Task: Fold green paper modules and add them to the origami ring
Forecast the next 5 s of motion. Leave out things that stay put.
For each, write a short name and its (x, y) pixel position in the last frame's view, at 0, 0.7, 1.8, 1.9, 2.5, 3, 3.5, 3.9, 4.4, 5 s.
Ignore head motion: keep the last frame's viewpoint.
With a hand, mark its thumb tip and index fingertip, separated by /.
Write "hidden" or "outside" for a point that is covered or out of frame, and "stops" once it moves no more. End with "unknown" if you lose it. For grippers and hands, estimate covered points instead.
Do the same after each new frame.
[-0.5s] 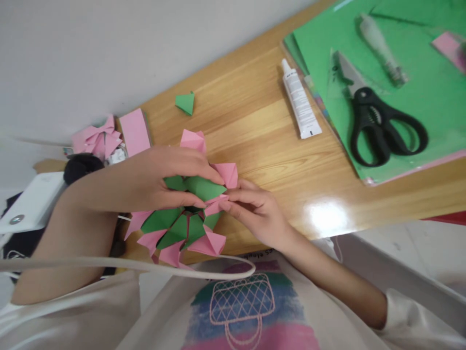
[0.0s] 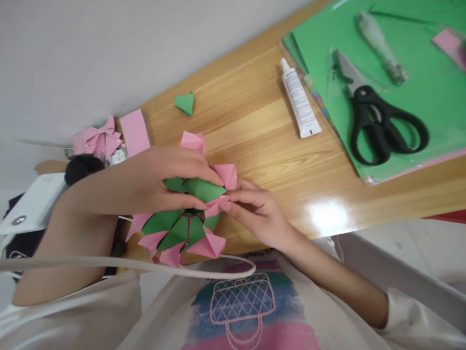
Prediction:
green and pink origami ring: (189, 211) (193, 225) (198, 232) (199, 232) (199, 232) (199, 232) (199, 235) (200, 236) (200, 241) (199, 241)
right hand: (221, 205)/(215, 212) (225, 208)/(223, 219) (230, 206)/(230, 219) (230, 205)/(229, 218) (232, 204)/(229, 217) (231, 204)/(228, 219) (231, 214)/(231, 228) (234, 213)/(232, 225) (232, 214)/(229, 228) (234, 213)/(228, 223)

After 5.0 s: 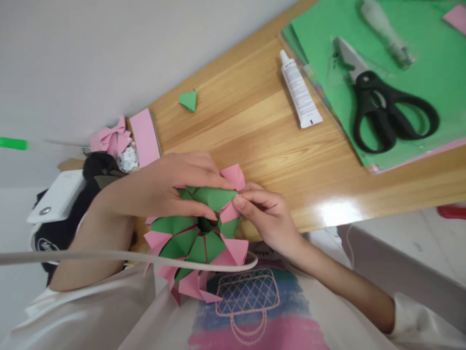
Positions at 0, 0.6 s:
left hand: (219, 213)/(229, 197) (218, 212)/(234, 206)

